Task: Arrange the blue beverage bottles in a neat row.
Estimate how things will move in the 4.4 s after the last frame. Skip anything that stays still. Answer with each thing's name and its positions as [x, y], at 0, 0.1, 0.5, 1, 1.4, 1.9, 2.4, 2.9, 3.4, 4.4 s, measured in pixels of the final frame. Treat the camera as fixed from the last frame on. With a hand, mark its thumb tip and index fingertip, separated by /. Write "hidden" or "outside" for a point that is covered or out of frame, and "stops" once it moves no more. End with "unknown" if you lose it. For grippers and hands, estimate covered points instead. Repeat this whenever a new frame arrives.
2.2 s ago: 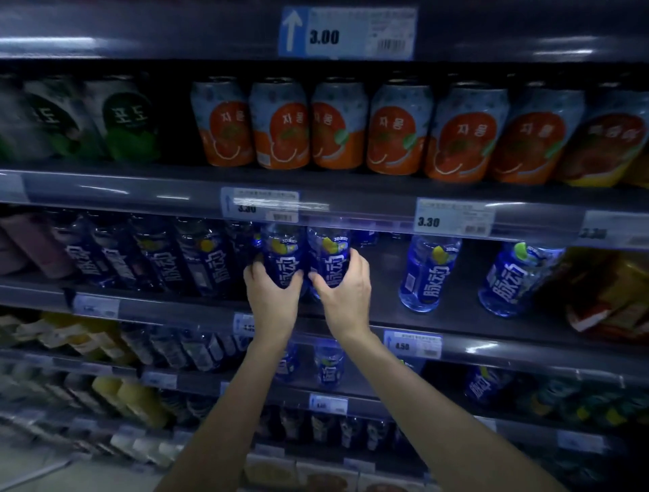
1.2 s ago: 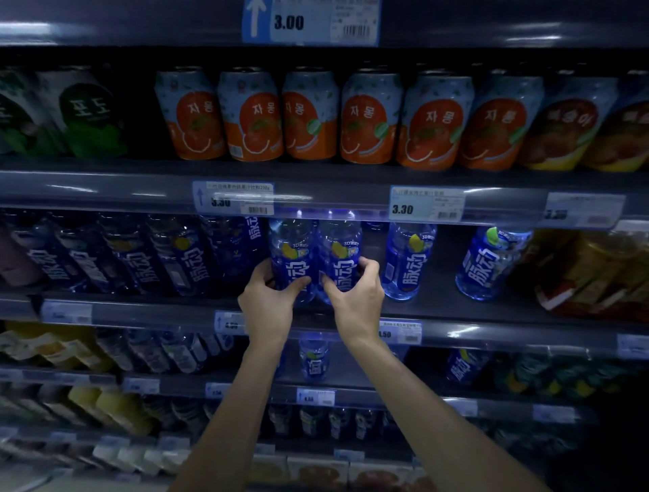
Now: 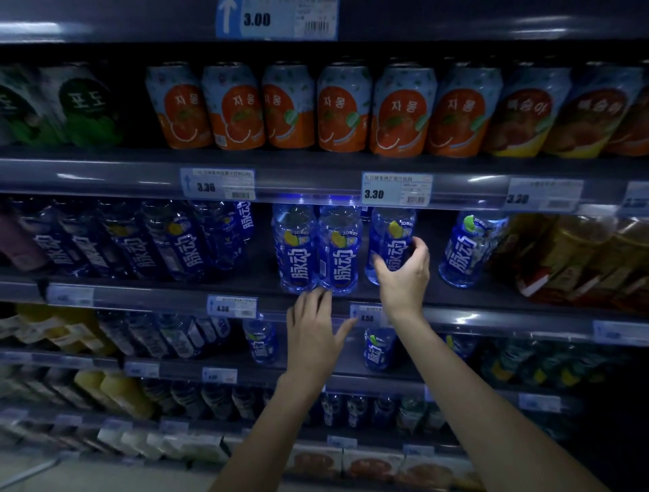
blue bottle with green lime label: [471, 249] [471, 249] [471, 249] [471, 249] [471, 249] [473, 240] [475, 247] [488, 254] [477, 286] [344, 338]
left hand: [354, 318]/[328, 292] [353, 321]/[327, 293] [355, 319]/[327, 292] [360, 315]/[329, 291] [408, 331]/[381, 299] [448, 332]/[416, 301] [448, 324]/[414, 300] [444, 332]/[407, 300] [357, 364]/[336, 327] [306, 392]/[296, 374]
right hand: [375, 255]/[411, 238] [375, 255]/[409, 240] [377, 264]/[408, 250] [371, 266]/[401, 252] [426, 270]/[452, 259] [446, 243]/[493, 239] [455, 255]/[492, 244] [463, 272]/[503, 259] [440, 305]/[486, 289] [327, 354]/[354, 340]

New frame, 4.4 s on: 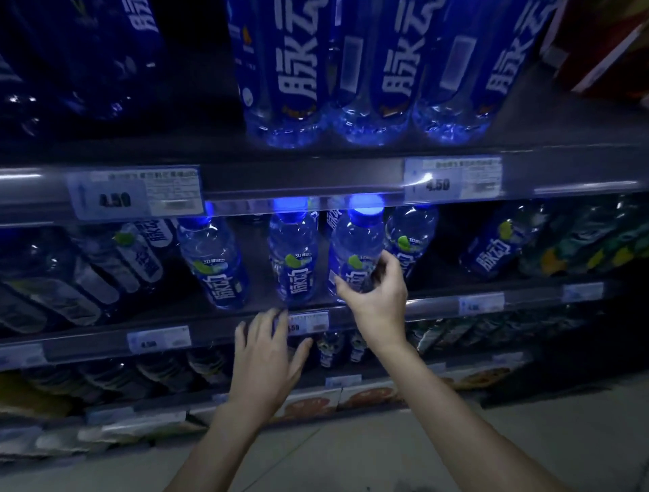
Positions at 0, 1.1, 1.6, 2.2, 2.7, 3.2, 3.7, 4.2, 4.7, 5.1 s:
blue bottle with green lime label: [215, 262] [215, 262] [218, 264] [244, 261] [244, 260] [251, 260] stops
blue bottle with green lime label: [408, 241] [408, 241] [408, 241] [408, 241] [408, 241] [408, 241] [408, 246] [408, 246] [402, 249] [414, 254]
left hand: [306, 339]/[283, 316] [243, 315]/[209, 291] [243, 282]/[209, 270] [266, 284]/[237, 273] [266, 282]/[237, 271] [275, 284]/[245, 265] [352, 345]/[327, 313] [361, 334]/[326, 306] [366, 325]/[328, 300] [396, 330]/[359, 298]
right hand: [333, 278]/[368, 253] [335, 288]/[364, 268] [282, 282]/[318, 253] [286, 283]/[312, 260] [338, 274]/[369, 258] [339, 279]/[363, 261] [383, 264]/[426, 253] [386, 266]/[416, 249] [380, 278]/[400, 253] [399, 275]/[427, 248]

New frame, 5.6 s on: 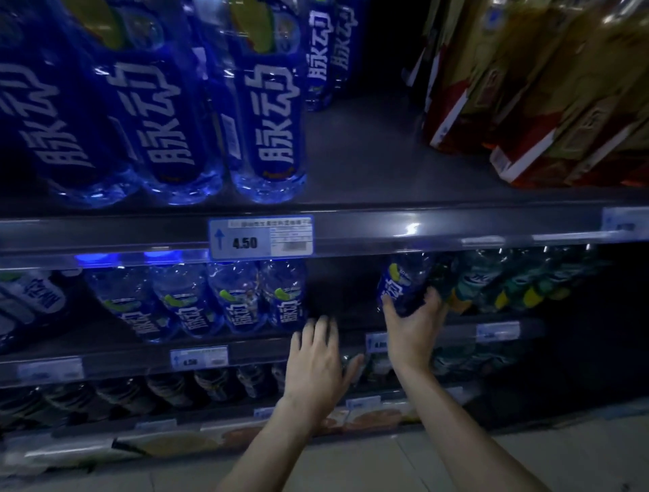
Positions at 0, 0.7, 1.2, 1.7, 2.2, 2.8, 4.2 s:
blue bottle with yellow fruit label: [405, 282] [397, 285] [391, 314] [407, 254] [410, 114] [386, 87] [358, 96]
left hand: [358, 352]/[329, 318] [358, 352]/[329, 329] [335, 365]/[305, 326] [286, 338]/[262, 261] [285, 274]/[258, 212] [270, 260]/[244, 208] [271, 254]/[245, 203]
right hand: [386, 295]/[426, 285] [370, 299]/[402, 287] [356, 341]/[388, 323] [350, 292]/[404, 274] [357, 152]/[409, 142] [340, 83]/[402, 62] [316, 119]/[364, 91]

